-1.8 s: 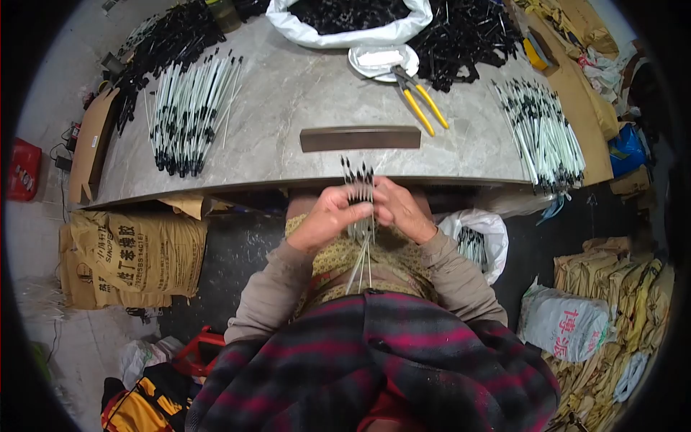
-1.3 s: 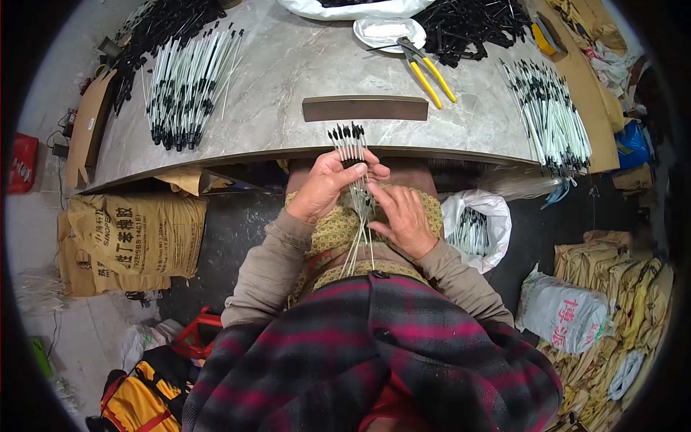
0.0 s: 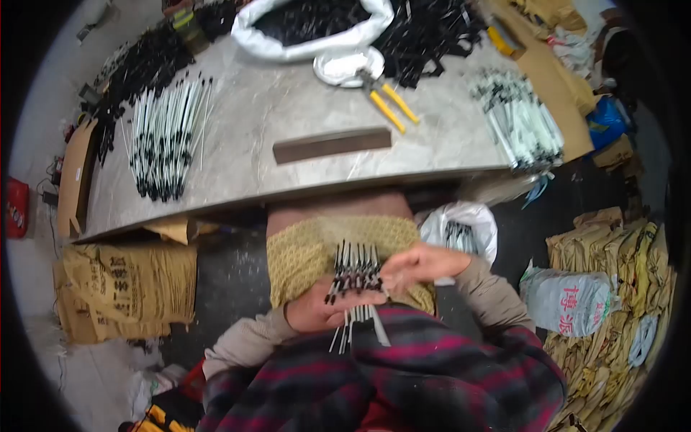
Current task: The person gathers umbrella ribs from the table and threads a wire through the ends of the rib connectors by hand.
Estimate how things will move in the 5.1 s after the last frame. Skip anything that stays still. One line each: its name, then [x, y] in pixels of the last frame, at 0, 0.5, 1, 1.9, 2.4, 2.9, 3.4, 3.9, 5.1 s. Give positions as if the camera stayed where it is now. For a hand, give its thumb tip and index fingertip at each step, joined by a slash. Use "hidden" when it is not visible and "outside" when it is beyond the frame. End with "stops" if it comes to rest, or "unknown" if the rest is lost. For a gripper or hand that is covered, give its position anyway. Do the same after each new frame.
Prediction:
bundle of white umbrella ribs with black connectors: [355, 285] [349, 288] [350, 287] [349, 277] [338, 247] [337, 187] [331, 150] [326, 145] hidden
left hand: [360, 311]/[385, 297] [358, 315]/[378, 306] [359, 320]/[379, 305] [355, 313]/[374, 299] [346, 286]/[363, 275] [348, 189]/[361, 176] [345, 150]/[356, 142] [340, 140]/[349, 131] unknown
right hand: [393, 277]/[383, 282] [350, 223]/[351, 227] [342, 229]/[350, 243] [308, 222]/[333, 229] [301, 186]/[324, 186] [293, 121]/[313, 124] [319, 95]/[325, 94] [345, 60]/[346, 59] [358, 108]/[353, 107]

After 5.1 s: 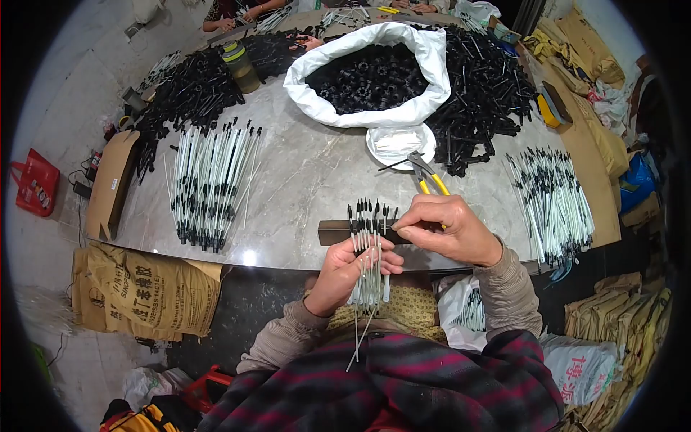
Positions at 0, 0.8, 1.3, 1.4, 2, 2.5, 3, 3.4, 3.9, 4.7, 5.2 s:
thin metal wire: [393, 228] [387, 225] [384, 225] [384, 224] [382, 227] [380, 228] [378, 227] [376, 226] [370, 228] stops
right hand: [408, 233]/[404, 231] [400, 232]/[383, 219] [395, 232]/[383, 219] [395, 233]/[383, 220] [394, 235]/[381, 226] [391, 234]/[377, 223] [390, 237]/[376, 224] [387, 232]/[372, 223] [382, 242]/[366, 227] [384, 240]/[371, 228] [377, 243]/[368, 233]

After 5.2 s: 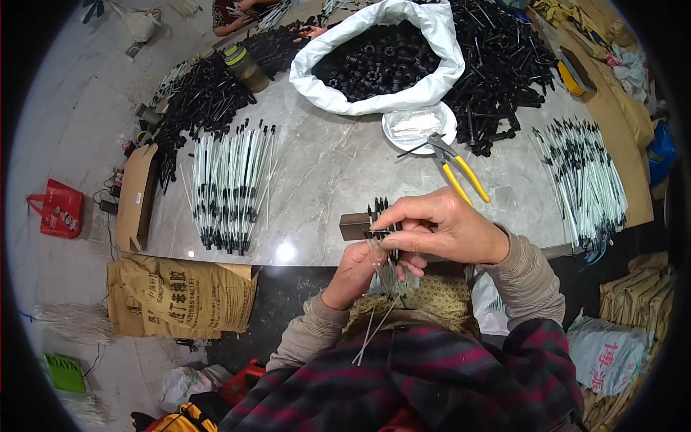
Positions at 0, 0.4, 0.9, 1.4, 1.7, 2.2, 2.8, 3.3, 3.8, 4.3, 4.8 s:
thin metal wire: [381, 231] [378, 231] [386, 228] [393, 226] [369, 227] [385, 224] [386, 229] [386, 225] [385, 238] [388, 245] [388, 248]
left hand: [381, 246]/[413, 247] [377, 245]/[414, 244] [383, 235]/[415, 244] [360, 224]/[408, 242] [366, 227]/[412, 242] [397, 256]/[411, 252] [396, 253]/[411, 248] [395, 253]/[412, 243] [397, 261]/[416, 255] [397, 266]/[417, 264] [397, 268]/[416, 263]
right hand: [391, 242]/[382, 231] [388, 244]/[376, 232] [389, 247]/[375, 233] [419, 233]/[426, 220] [403, 233]/[412, 224] [410, 183]/[411, 180] [417, 125]/[418, 123] [426, 123]/[425, 119] [433, 184]/[436, 186] [438, 240]/[436, 235] [433, 240]/[432, 236]

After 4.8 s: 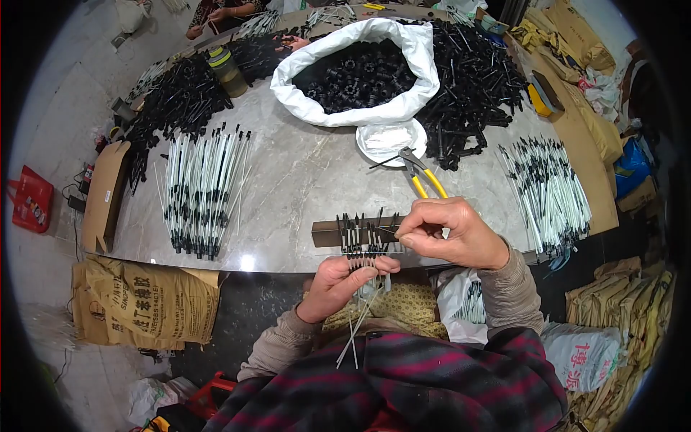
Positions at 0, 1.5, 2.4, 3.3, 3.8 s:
thin metal wire: [364, 252] [362, 260] [354, 257] [356, 260] [353, 263]
right hand: [408, 242]/[408, 238] [399, 236]/[396, 228] [392, 233]/[376, 218] [392, 235]/[374, 222] [391, 237]/[376, 224]

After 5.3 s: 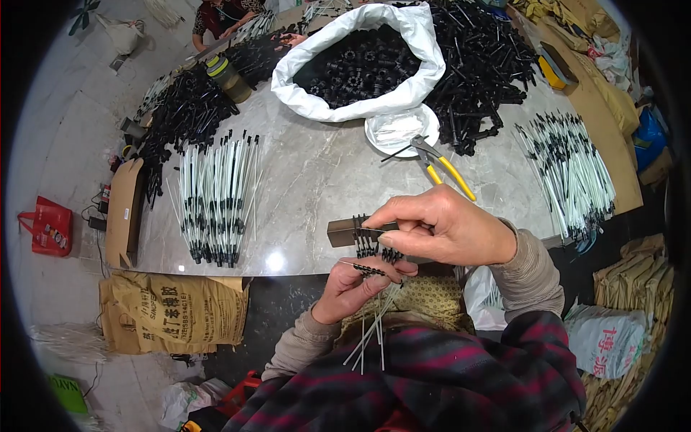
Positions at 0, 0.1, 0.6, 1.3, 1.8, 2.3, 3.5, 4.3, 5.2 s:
left hand: [388, 279]/[401, 280] [388, 279]/[401, 280] [385, 280]/[397, 281] [385, 280]/[396, 282] [382, 279]/[395, 278] [382, 276]/[394, 280] [342, 269]/[394, 275] [349, 272]/[398, 275] [325, 256]/[396, 281]
right hand: [390, 243]/[374, 227] [391, 242]/[374, 227] [383, 241]/[362, 224] [382, 241]/[368, 229] [384, 234]/[370, 224] [381, 237]/[373, 228] [379, 230]/[367, 222] [385, 231]/[369, 218] [377, 233]/[354, 219]

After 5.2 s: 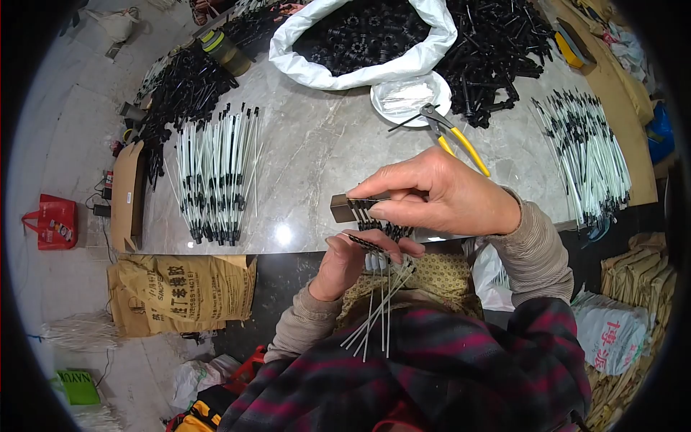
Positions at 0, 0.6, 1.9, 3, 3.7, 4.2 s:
thin metal wire: [364, 242] [357, 245] [371, 236] [391, 217] [382, 216] [383, 217]
thin metal wire: [364, 199] [361, 208] [356, 206] [358, 191] [382, 191] [367, 188]
left hand: [322, 238]/[403, 264] [322, 212]/[400, 271] [352, 216]/[408, 240] [371, 209]/[408, 201] [382, 202]/[407, 208] [380, 198]/[404, 210]
right hand: [382, 212]/[356, 196] [379, 220]/[352, 205] [372, 212]/[363, 203] [387, 195]/[379, 194] [401, 198]/[400, 189] [400, 195]/[411, 186]

